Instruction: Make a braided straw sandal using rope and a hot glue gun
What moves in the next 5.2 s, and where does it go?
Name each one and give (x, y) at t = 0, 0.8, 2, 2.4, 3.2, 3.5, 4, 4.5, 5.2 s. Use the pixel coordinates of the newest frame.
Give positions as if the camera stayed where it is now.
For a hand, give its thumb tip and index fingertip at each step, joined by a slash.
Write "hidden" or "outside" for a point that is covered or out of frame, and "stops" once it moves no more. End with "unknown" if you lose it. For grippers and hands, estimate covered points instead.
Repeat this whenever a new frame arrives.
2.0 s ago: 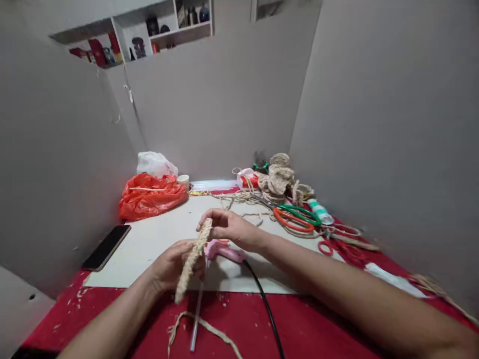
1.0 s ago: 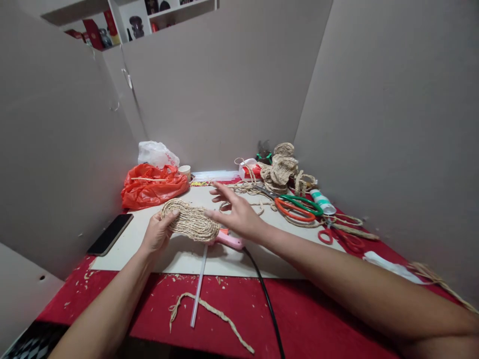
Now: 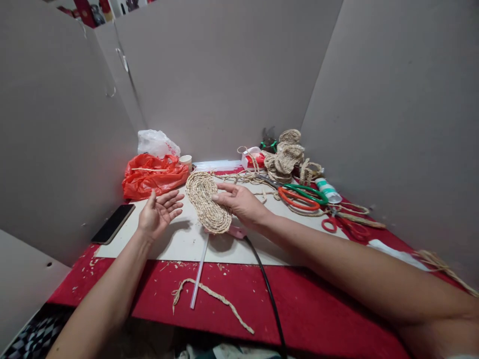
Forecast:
braided straw sandal sole: (208, 202) (204, 239) (201, 223) (196, 228) (196, 231) (199, 241) (198, 238) (180, 207) (209, 221)
left hand: (156, 190)/(177, 193) (159, 190)/(180, 189) (194, 210)/(194, 201) (196, 211)/(195, 206) (200, 214)/(198, 211) (209, 225)/(208, 220) (204, 217)/(203, 211) (171, 195)/(169, 191) (198, 216)/(194, 215)
right hand: (210, 198)/(209, 188) (204, 234)/(199, 233) (203, 217)/(199, 202) (206, 205)/(206, 206) (206, 206)/(209, 202) (207, 210)/(200, 201) (207, 207)/(197, 187) (197, 220)/(202, 226) (210, 197)/(211, 204)

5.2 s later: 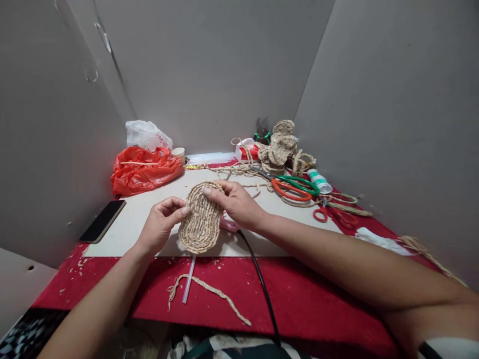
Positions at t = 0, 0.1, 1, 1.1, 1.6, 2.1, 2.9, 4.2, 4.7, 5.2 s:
braided straw sandal sole: (202, 216) (200, 217) (204, 219) (205, 218) (202, 218) (192, 208) (187, 218) (192, 228) (192, 229) (191, 233)
left hand: (191, 211)/(187, 210) (187, 209)/(183, 209) (187, 209)/(188, 210) (188, 209)/(189, 211) (188, 207)/(188, 220) (177, 202)/(178, 216) (179, 202)/(181, 199) (191, 209)/(190, 201) (193, 212)/(191, 204) (192, 211)/(192, 204)
right hand: (202, 191)/(205, 199) (202, 191)/(202, 196) (201, 197)/(191, 203) (201, 196)/(191, 203) (201, 196)/(192, 205) (202, 203)/(215, 219) (194, 215)/(206, 221) (197, 212)/(201, 216) (198, 215)/(201, 217) (194, 215)/(201, 218)

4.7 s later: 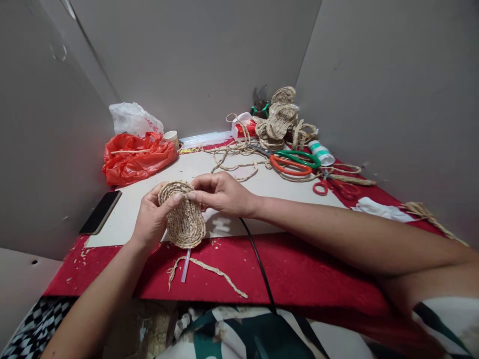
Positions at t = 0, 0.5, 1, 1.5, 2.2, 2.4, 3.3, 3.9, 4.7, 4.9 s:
braided straw sandal sole: (183, 214) (181, 218) (172, 210) (183, 194) (177, 198) (181, 202) (172, 198) (173, 204) (182, 192) (188, 165)
left hand: (182, 197)/(180, 189) (181, 196)/(182, 189) (161, 178)/(161, 178) (181, 185)/(186, 187) (183, 189)/(182, 184) (188, 188)/(187, 186) (166, 181)/(172, 180) (168, 185)/(183, 184) (166, 181)/(187, 181) (153, 176)/(169, 174)
right hand: (186, 200)/(191, 201) (183, 201)/(192, 203) (180, 212)/(200, 216) (189, 190)/(205, 202) (191, 189)/(197, 200) (193, 192)/(200, 202) (180, 203)/(195, 211) (185, 186)/(189, 192) (189, 179)/(194, 182) (198, 163)/(198, 164)

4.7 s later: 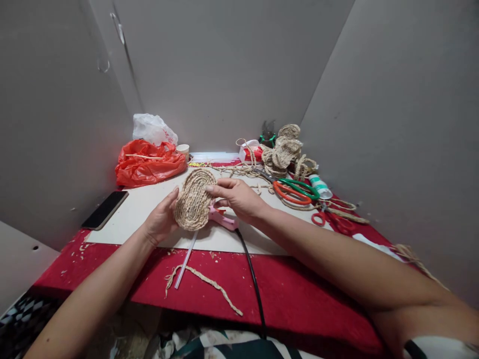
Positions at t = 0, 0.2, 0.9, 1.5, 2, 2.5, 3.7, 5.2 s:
braided straw sandal sole: (195, 199) (205, 176) (186, 197) (191, 213) (191, 222) (193, 227) (192, 223) (186, 207)
left hand: (181, 187)/(199, 191) (170, 181)/(182, 181) (181, 193)/(183, 187) (186, 196)/(190, 195) (183, 193)/(187, 195) (190, 198)/(189, 203) (193, 200)/(194, 198) (191, 199)/(193, 200)
right hand: (205, 188)/(208, 193) (215, 176)/(214, 177) (208, 187)/(204, 178) (196, 204)/(200, 211) (196, 213)/(204, 220) (195, 210)/(198, 209) (198, 207)/(189, 189) (201, 198)/(202, 209)

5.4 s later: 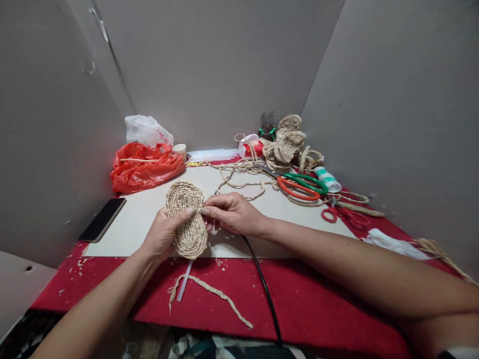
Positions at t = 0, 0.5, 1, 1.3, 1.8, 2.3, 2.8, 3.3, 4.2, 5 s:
braided straw sandal sole: (187, 219) (188, 224) (184, 221) (181, 216) (186, 214) (193, 196) (190, 197) (201, 212) (189, 204) (190, 220)
left hand: (196, 210)/(199, 209) (197, 212)/(198, 213) (185, 202)/(190, 204) (181, 199)/(184, 199) (191, 208)/(195, 204) (175, 198)/(175, 200) (175, 198)/(178, 199) (190, 205)/(196, 207) (190, 206)/(197, 208) (200, 210)/(198, 205)
right hand: (200, 213)/(203, 221) (195, 216)/(207, 227) (198, 219)/(201, 222) (197, 210)/(202, 224) (196, 217)/(211, 233) (204, 200)/(213, 217) (200, 206)/(206, 219) (206, 228)/(182, 207) (195, 221)/(196, 190) (203, 218)/(208, 226)

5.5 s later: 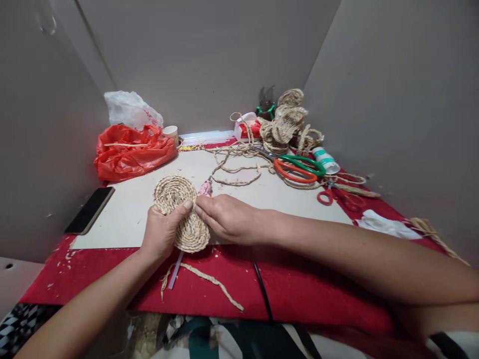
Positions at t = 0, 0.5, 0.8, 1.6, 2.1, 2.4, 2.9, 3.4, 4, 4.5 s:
braided straw sandal sole: (182, 213) (180, 210) (179, 211) (176, 206) (175, 203) (179, 211) (181, 211) (180, 212) (183, 212) (185, 175)
left hand: (194, 203)/(188, 196) (189, 198)/(186, 193) (186, 198)/(185, 187) (182, 190)/(179, 183) (183, 196)/(181, 182) (190, 204)/(187, 195) (191, 202)/(188, 196) (183, 196)/(187, 193) (188, 194)/(190, 193) (176, 186)/(183, 180)
right hand: (195, 212)/(200, 219) (195, 196)/(210, 213) (195, 205)/(199, 210) (188, 200)/(199, 212) (193, 206)/(201, 213) (197, 216)/(202, 218) (195, 214)/(203, 221) (195, 209)/(202, 213) (191, 206)/(202, 219) (199, 196)/(207, 201)

